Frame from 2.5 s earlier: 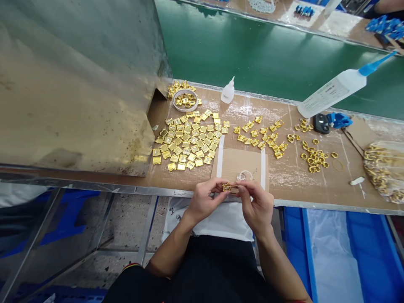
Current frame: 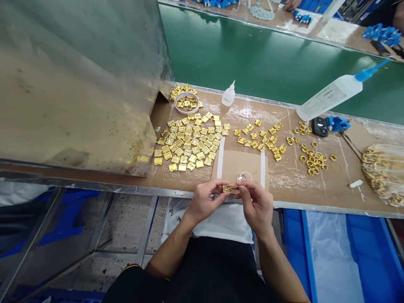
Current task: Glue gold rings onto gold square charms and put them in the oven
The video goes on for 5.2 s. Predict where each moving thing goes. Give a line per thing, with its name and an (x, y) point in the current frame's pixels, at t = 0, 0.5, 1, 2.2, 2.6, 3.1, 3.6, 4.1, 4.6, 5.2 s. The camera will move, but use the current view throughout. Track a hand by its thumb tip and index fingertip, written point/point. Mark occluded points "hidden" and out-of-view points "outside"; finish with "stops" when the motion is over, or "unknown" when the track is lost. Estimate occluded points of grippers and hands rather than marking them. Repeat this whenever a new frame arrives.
thin glue applicator stick: (235, 187) (235, 187) (235, 187) (234, 187) (234, 187) (234, 188) (234, 188) (238, 186) (247, 176) (255, 180)
right hand: (240, 185)/(234, 187) (241, 186)/(235, 187) (241, 185)/(236, 186) (240, 185)/(233, 187) (241, 186)/(233, 189) (241, 187)/(232, 190) (240, 187)/(230, 190) (245, 185)/(239, 186) (252, 176)/(244, 177) (261, 181)/(256, 181)

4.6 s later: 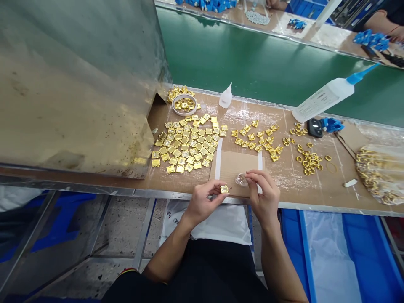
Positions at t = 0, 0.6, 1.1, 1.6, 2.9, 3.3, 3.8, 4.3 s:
gold square charm: (224, 189) (224, 189) (224, 190) (224, 189) (223, 187) (223, 187) (221, 187) (194, 206)
thin glue applicator stick: (244, 177) (253, 181) (234, 188) (233, 190) (232, 188) (231, 188) (235, 185) hidden
left hand: (227, 193)/(226, 187) (226, 193)/(226, 188) (228, 194)/(228, 187) (228, 193)/(228, 187) (227, 192)/(226, 185) (226, 192)/(228, 184) (225, 190)/(225, 180) (195, 211)/(200, 194)
right hand: (249, 177)/(242, 178) (259, 182)/(253, 182) (242, 187)/(234, 188) (239, 187)/(230, 190) (238, 187)/(229, 189) (237, 187)/(228, 188) (247, 183)/(240, 183) (248, 185)/(259, 169)

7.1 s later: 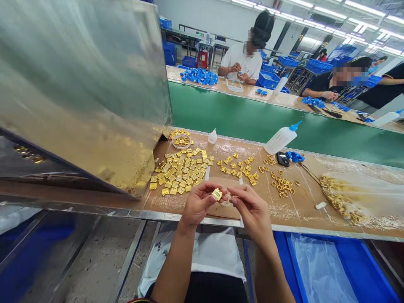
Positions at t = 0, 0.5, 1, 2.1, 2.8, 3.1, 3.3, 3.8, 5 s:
gold square charm: (217, 194) (219, 194) (222, 194) (224, 196) (224, 196) (227, 197) (226, 198) stops
gold ring: (230, 198) (234, 190) (237, 191) (232, 198) (232, 195) (233, 195) (230, 197) (230, 199) (227, 199)
left hand: (219, 198)/(220, 189) (222, 196)/(222, 187) (226, 199)/(225, 188) (229, 203)/(226, 190) (228, 200)/(227, 190) (234, 203)/(230, 192) (234, 203)/(231, 193) (233, 204)/(230, 194) (225, 199)/(225, 190)
right hand: (229, 197)/(225, 189) (233, 191)/(230, 187) (236, 191)/(234, 189) (234, 198)/(231, 195) (231, 193)/(230, 195) (233, 196)/(230, 190) (230, 197)/(226, 195) (231, 199)/(227, 196) (230, 203)/(232, 187)

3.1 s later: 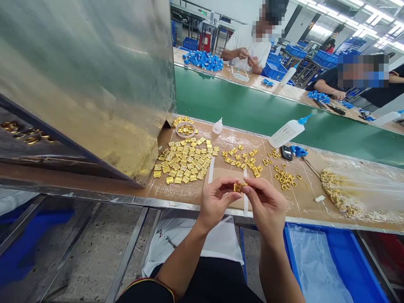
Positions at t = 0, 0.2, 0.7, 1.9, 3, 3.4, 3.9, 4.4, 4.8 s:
gold square charm: (237, 187) (236, 188) (235, 189) (233, 187) (242, 197) (237, 197) (222, 190) (222, 191) (226, 197)
gold ring: (243, 185) (241, 187) (240, 189) (238, 189) (244, 191) (240, 192) (227, 189) (227, 191) (231, 196)
left hand: (245, 193)/(239, 183) (246, 193)/(240, 183) (244, 194)/(240, 184) (237, 189)/(234, 180) (241, 194)/(241, 193) (240, 203)/(239, 192) (221, 187)/(225, 195) (225, 179)/(225, 194) (228, 188)/(230, 196)
right hand: (243, 186)/(241, 181) (241, 187)/(237, 185) (241, 190)/(237, 186) (240, 193)/(242, 178) (241, 194)/(239, 193) (241, 196)/(236, 194) (235, 197)/(231, 192) (231, 185)/(227, 184) (233, 191)/(228, 193)

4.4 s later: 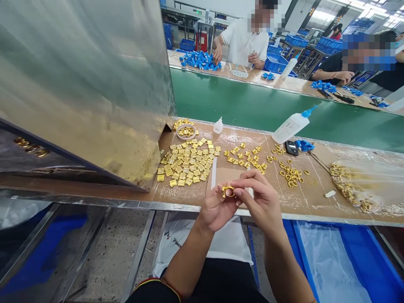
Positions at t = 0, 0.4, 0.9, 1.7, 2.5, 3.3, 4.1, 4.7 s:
gold square charm: (224, 193) (228, 198) (226, 197) (228, 189) (216, 205) (237, 216) (240, 210) (237, 208)
gold ring: (229, 192) (233, 197) (231, 196) (235, 189) (220, 204) (243, 217) (246, 210) (242, 207)
left hand: (226, 181)/(227, 196) (229, 189)/(233, 197) (230, 188)/(230, 193) (236, 175)/(230, 183) (222, 190)/(215, 200) (248, 201)/(244, 206) (250, 197)/(244, 201) (245, 195)/(239, 199)
right hand: (233, 186)/(229, 185) (235, 192)/(230, 195) (234, 189)/(226, 196) (242, 194)/(242, 193) (221, 205)/(221, 210) (247, 213)/(240, 214) (251, 207)/(245, 210) (244, 210)/(246, 218)

